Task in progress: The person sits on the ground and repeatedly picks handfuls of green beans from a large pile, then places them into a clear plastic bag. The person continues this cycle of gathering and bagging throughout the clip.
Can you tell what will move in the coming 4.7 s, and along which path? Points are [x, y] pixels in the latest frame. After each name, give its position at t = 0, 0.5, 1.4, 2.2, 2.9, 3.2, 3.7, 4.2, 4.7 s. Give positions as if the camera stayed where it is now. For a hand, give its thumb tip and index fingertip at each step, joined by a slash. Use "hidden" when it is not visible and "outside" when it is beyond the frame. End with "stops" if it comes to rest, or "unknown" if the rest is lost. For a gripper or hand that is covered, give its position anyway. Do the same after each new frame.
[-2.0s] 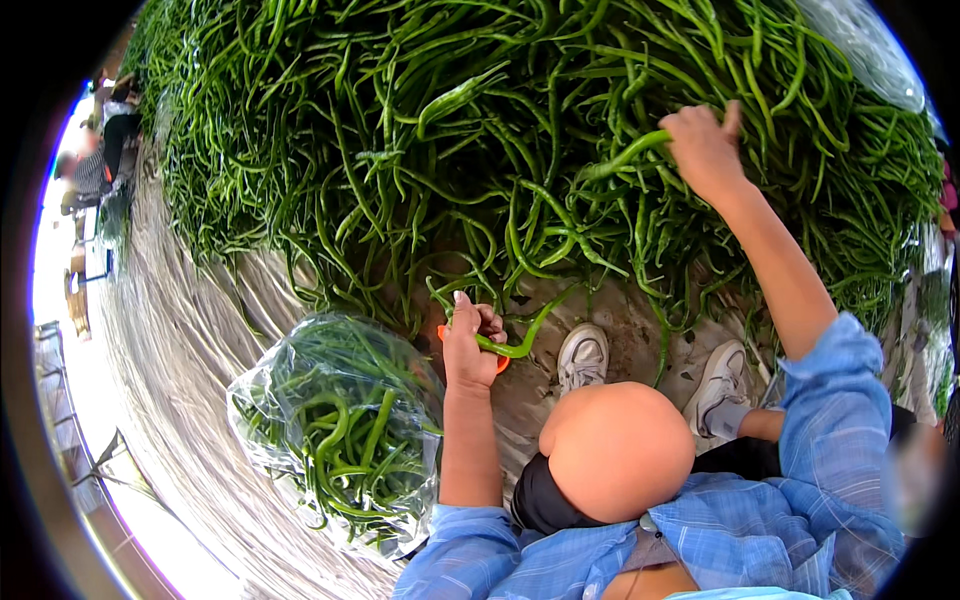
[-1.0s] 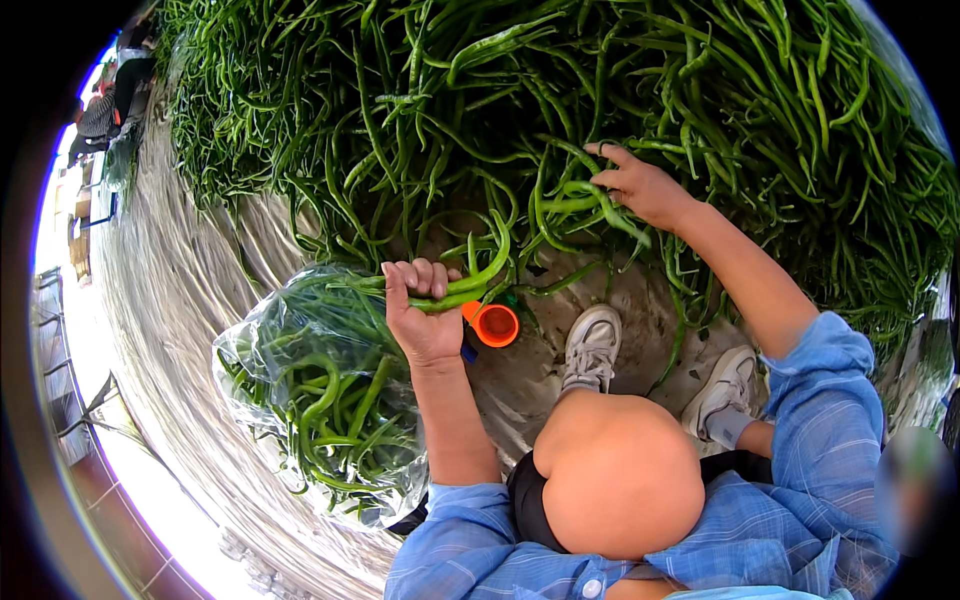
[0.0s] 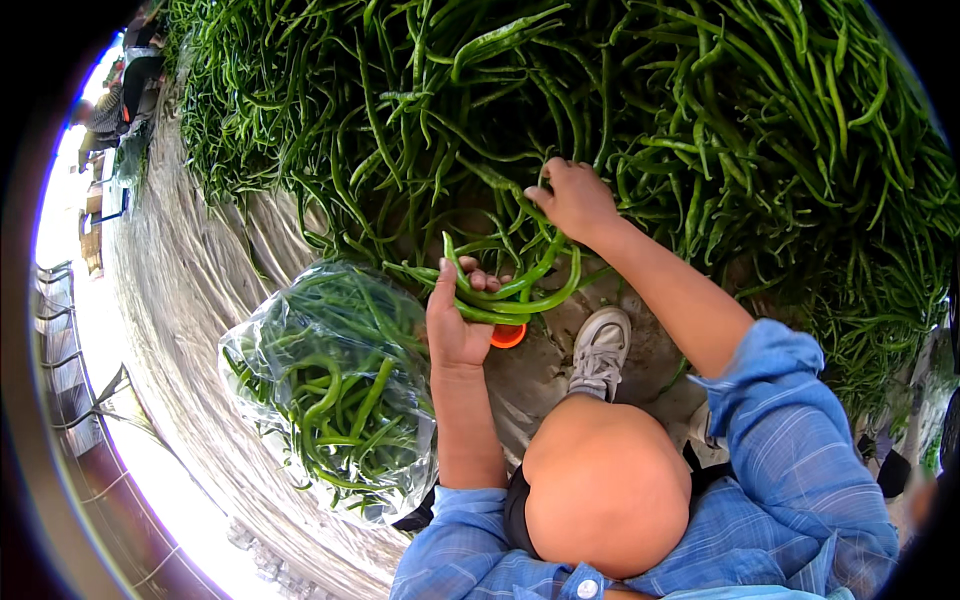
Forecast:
bunch of long green peppers: [492, 297] [500, 306] [588, 327] [575, 361] [548, 407] [620, 452] [597, 458] [506, 374] [529, 416]
curved green pepper: hidden hidden hidden hidden [852, 306] [685, 444] [650, 440] [286, 546] hidden
left hand: [446, 260]/[467, 261] [440, 281]/[454, 266] [605, 312]/[601, 305] [482, 319]/[523, 289] [420, 363]/[480, 316] [573, 423]/[633, 362] [396, 340]/[464, 338] [437, 348]/[460, 320] [382, 372]/[422, 376]
right hand: [540, 195]/[553, 169] [575, 199]/[562, 190] [671, 164]/[657, 153] [740, 288]/[718, 256] [872, 283]/[824, 260] [635, 466]/[646, 421] [742, 553]/[661, 414] [318, 568]/[291, 518] [576, 440]/[535, 393]

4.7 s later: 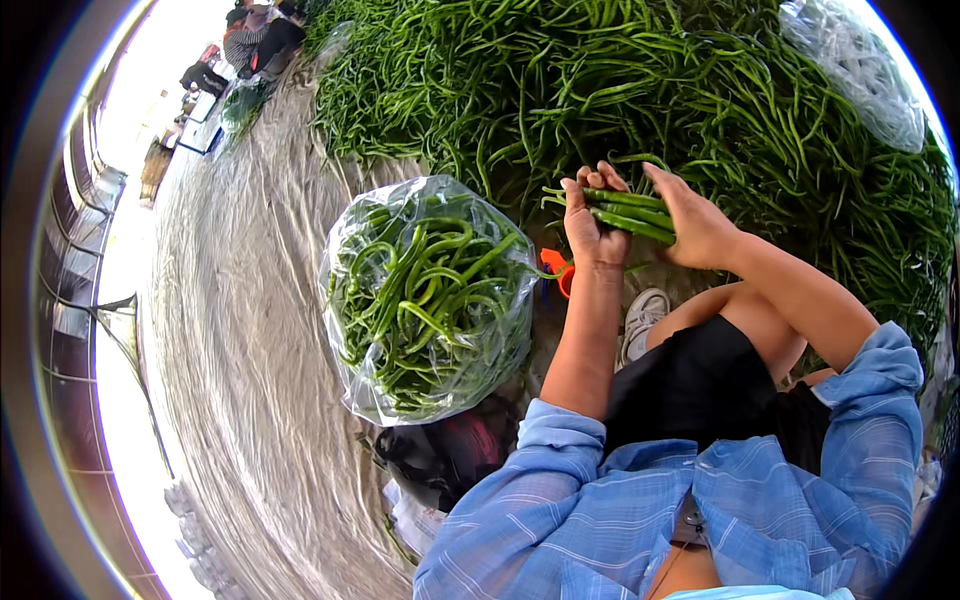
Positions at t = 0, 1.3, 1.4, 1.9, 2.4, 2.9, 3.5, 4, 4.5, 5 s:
bunch of long green peppers: [627, 211] [607, 236] [615, 225] [583, 211] [580, 215] [581, 205] [649, 153] [767, 136] [828, 245] [845, 268]
left hand: [549, 179]/[576, 178] [591, 202]/[603, 214] [595, 189]/[608, 203] [583, 195]/[582, 190] [584, 206]/[584, 201] [581, 191]/[582, 189] [647, 134]/[651, 139] [766, 91]/[775, 103] [832, 222]/[836, 219] [851, 225]/[863, 244]
right hand: [651, 243]/[635, 179] [655, 184]/[655, 175] [648, 213]/[646, 204] [648, 162]/[663, 159] [635, 156]/[644, 160] [616, 161]/[630, 150] [679, 178]/[682, 165] [766, 104]/[754, 106] [848, 156]/[846, 154] [851, 292]/[857, 260]

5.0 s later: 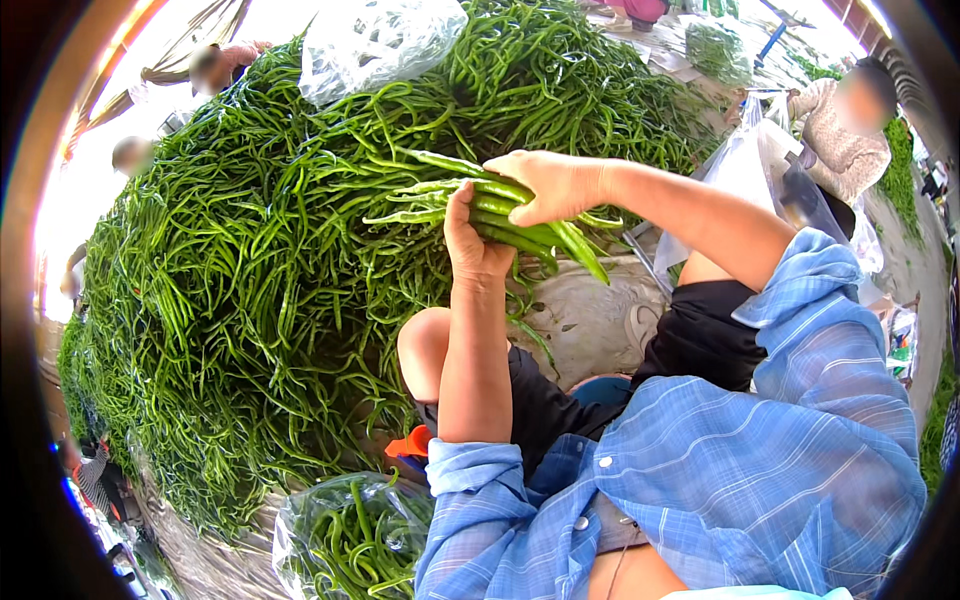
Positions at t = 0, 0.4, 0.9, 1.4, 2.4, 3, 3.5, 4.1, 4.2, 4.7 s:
bunch of long green peppers: [499, 207] [507, 211] [486, 202] [698, 165] [756, 147] [802, 156] [809, 198] [751, 309] [743, 310] [736, 327]
clear plastic bag with paper sheets: [750, 187] [750, 187] [750, 187] [750, 187] [750, 187] [750, 187] [764, 276] [771, 291] stops
left hand: [465, 180]/[490, 172] [481, 174]/[507, 171] [487, 169]/[485, 160] [771, 236]/[779, 235] [791, 125]/[788, 97] [827, 231]/[823, 180] [803, 338]/[806, 317] [825, 367]/[822, 369] [824, 368]/[822, 370] [770, 344]/[784, 325]
right hand: [521, 215]/[500, 187] [553, 209]/[513, 167] [568, 218]/[569, 184] [746, 155]/[736, 175] [791, 209]/[782, 140] [832, 200]/[838, 159] [827, 240]/[829, 203] [772, 356]/[775, 337] [762, 368]/[764, 348] [754, 370]/[754, 346]

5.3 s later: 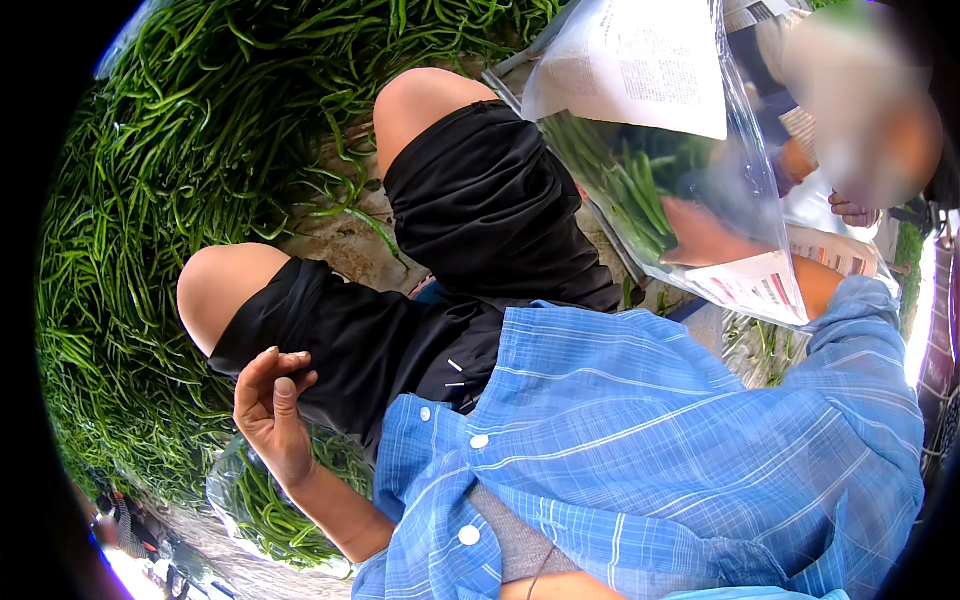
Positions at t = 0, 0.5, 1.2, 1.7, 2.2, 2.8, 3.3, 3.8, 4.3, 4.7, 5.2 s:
left hand: [287, 376]/[275, 349] [294, 378]/[284, 353] [301, 369]/[291, 346] [303, 365]/[293, 344] [306, 364]/[295, 344] [307, 360]/[296, 341] [311, 354]/[302, 335] unknown
right hand: [666, 255]/[667, 208] [662, 242]/[671, 211] [666, 235]/[673, 212] [666, 236]/[670, 210] [685, 263]/[670, 233] [676, 249]/[687, 234] [707, 218]/[711, 200] [673, 239]/[675, 226] [666, 233]/[670, 221] [663, 238]/[667, 222] [655, 209]/[653, 187]

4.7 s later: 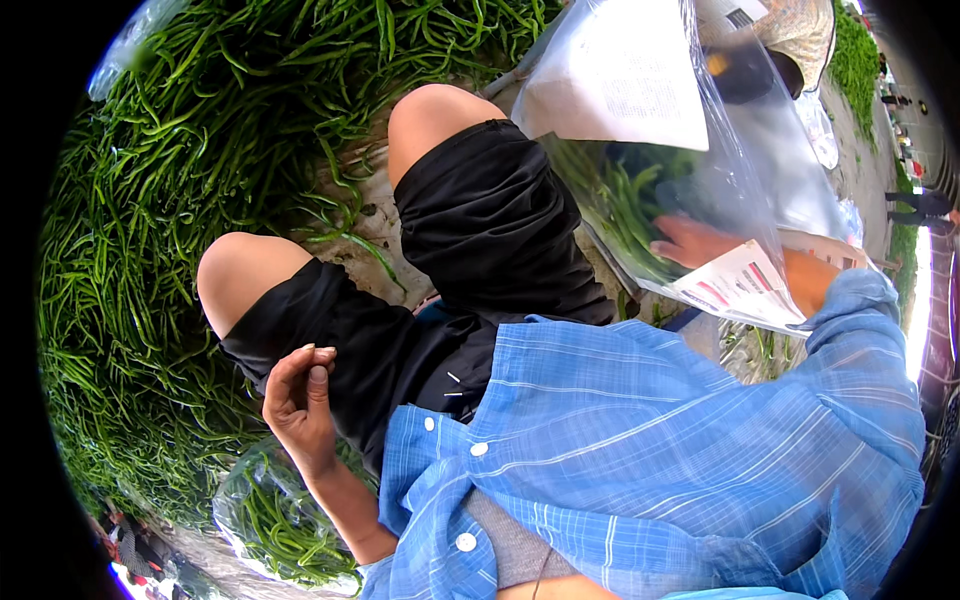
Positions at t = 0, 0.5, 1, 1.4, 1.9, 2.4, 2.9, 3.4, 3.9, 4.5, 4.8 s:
second bunch of long green peppers: hidden hidden hidden hidden hidden hidden [304, 53] [259, 156] [253, 159] [259, 171] [283, 173]
left hand: [320, 365]/[310, 347] [317, 385]/[305, 367] [287, 500]/[263, 439] [177, 448]/[162, 398] [217, 293]/[217, 285] [247, 172]/[245, 151] [252, 178]/[247, 158] [274, 171]/[226, 140] [228, 151]/[245, 137] [240, 141]/[266, 130] [265, 148]/[290, 131]
right hand: [654, 249]/[658, 233] [645, 221]/[643, 199] [694, 218]/[685, 207] [639, 41]/[636, 35] [282, 104]/[277, 103] [312, 90]/[302, 84] [298, 67]/[300, 58] [243, 161]/[242, 146] [300, 88]/[288, 81] [326, 73]/[334, 55] [342, 87]/[345, 66]

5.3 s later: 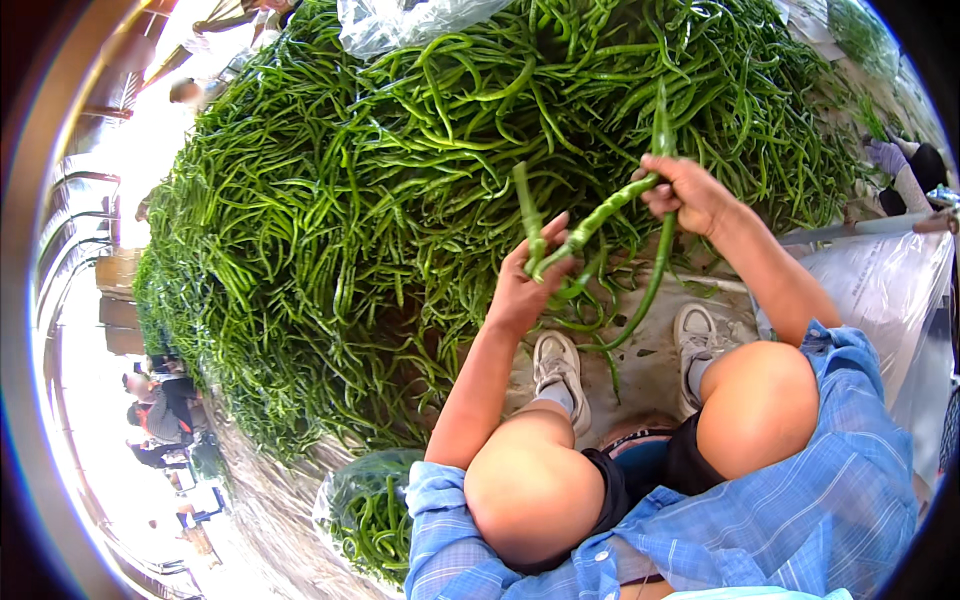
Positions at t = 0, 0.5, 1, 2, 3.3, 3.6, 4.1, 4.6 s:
second bunch of long green peppers: [546, 262] [535, 277] [578, 301] [517, 315] [518, 296] [520, 307] [537, 323] [522, 300]
left hand: [573, 259]/[562, 219] [508, 232]/[529, 237] [587, 291]/[596, 282] [492, 279]/[501, 278] [502, 278]/[497, 266] [506, 285]/[506, 271] [524, 290]/[530, 295] [516, 286]/[517, 279]
right hand: [643, 158]/[640, 176] [628, 148]/[619, 177] [556, 258]/[560, 260] [556, 179]/[547, 170] [564, 267]/[565, 250] [576, 151]/[584, 132] [569, 216]/[567, 194] [646, 286]/[639, 271]

